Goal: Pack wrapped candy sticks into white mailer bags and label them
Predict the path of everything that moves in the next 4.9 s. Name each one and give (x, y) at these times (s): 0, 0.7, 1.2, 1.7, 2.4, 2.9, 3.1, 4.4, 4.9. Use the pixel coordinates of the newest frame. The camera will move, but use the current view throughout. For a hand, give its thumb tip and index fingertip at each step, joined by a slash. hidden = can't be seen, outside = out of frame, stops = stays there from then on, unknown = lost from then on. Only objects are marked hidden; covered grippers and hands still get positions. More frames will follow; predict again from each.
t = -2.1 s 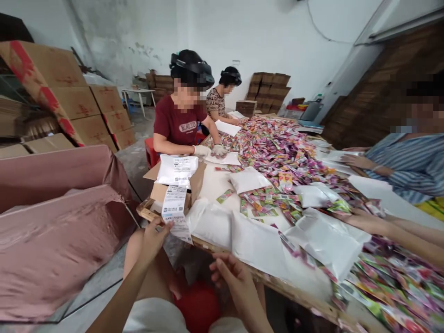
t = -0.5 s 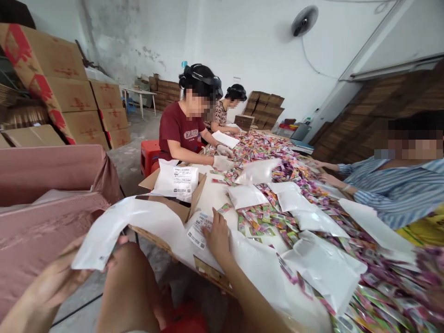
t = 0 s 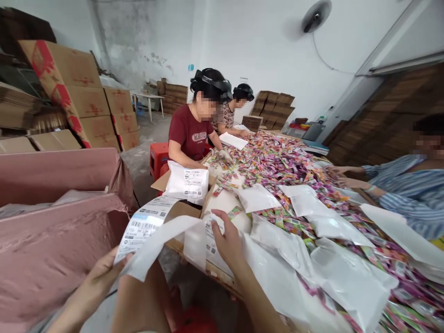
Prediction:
strip of shipping labels: (142, 231) (175, 247) (177, 244) (161, 235) (174, 244) (180, 246) (181, 250) (185, 246) (191, 255)
filled white mailer bag: (281, 244) (281, 244) (281, 244) (281, 244) (281, 244) (301, 204) (265, 215) hidden (259, 284)
printed shipping label: hidden hidden hidden (343, 271) (265, 271) (318, 289) (318, 289) (318, 289) hidden
left hand: (136, 251)/(143, 238) (181, 285)/(182, 265) (181, 257)/(187, 253) (168, 254)/(166, 237) (176, 253)/(173, 243) (181, 263)/(180, 252) (180, 266)/(181, 256) (186, 272)/(186, 264) (192, 280)/(192, 270)
right hand: (206, 226)/(208, 209) (195, 263)/(192, 236) (210, 298)/(206, 272) (311, 263)/(306, 265) (264, 265)/(271, 247) (328, 211)/(326, 212) (301, 183)/(293, 187) unknown

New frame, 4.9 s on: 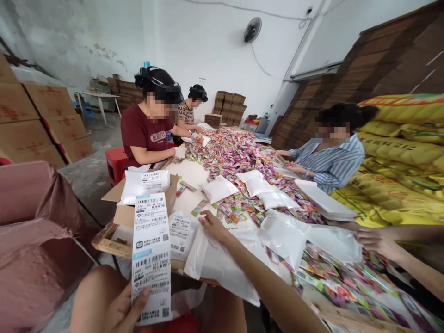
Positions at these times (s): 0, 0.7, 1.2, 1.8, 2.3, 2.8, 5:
strip of shipping labels: (151, 257) (152, 252) (153, 250) (121, 253) (131, 252) (124, 252) hidden
filled white mailer bag: (221, 262) (219, 253) (221, 251) (221, 251) (219, 259) (208, 284) hidden
printed shipping label: hidden hidden hidden (208, 244) (209, 248) (214, 278) hidden
left hand: (152, 281)/(155, 272) (151, 280)/(155, 268) (156, 263)/(164, 259) (133, 263)/(136, 255) (139, 268)/(144, 261) (131, 266)/(137, 260) unknown
right hand: (202, 212)/(202, 212) (229, 224)/(230, 221) (171, 286)/(161, 286) (208, 237)/(210, 222) (201, 227)/(211, 221) (204, 240)/(212, 240) (236, 187)/(239, 190)

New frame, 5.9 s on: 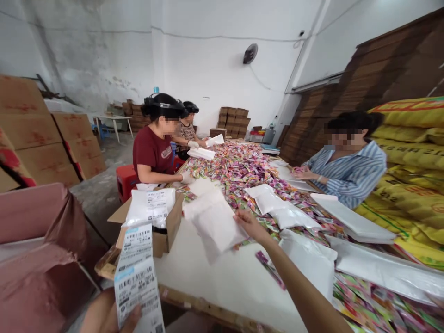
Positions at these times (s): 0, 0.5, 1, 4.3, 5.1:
strip of shipping labels: hidden (147, 283) (146, 280) (141, 293) (132, 286)
filled white mailer bag: (215, 220) (204, 273) (201, 275) stops
right hand: (231, 217)/(233, 222) (191, 277)/(193, 247) (169, 317)/(156, 313) (213, 331)/outside (257, 249)/(263, 245)

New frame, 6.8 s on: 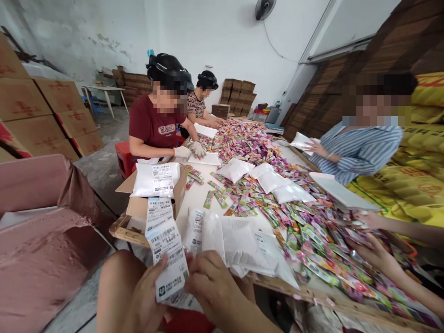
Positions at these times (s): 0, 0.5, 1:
strip of shipping labels: (165, 248) (144, 247) (136, 246)
printed shipping label: (171, 275) (205, 260) (222, 241)
left hand: (167, 254)/(178, 250) (151, 255)/(154, 242) (141, 257)/(141, 243)
right hand: (195, 281)/(189, 289) (200, 265)/(195, 271) (214, 259)/(216, 225)

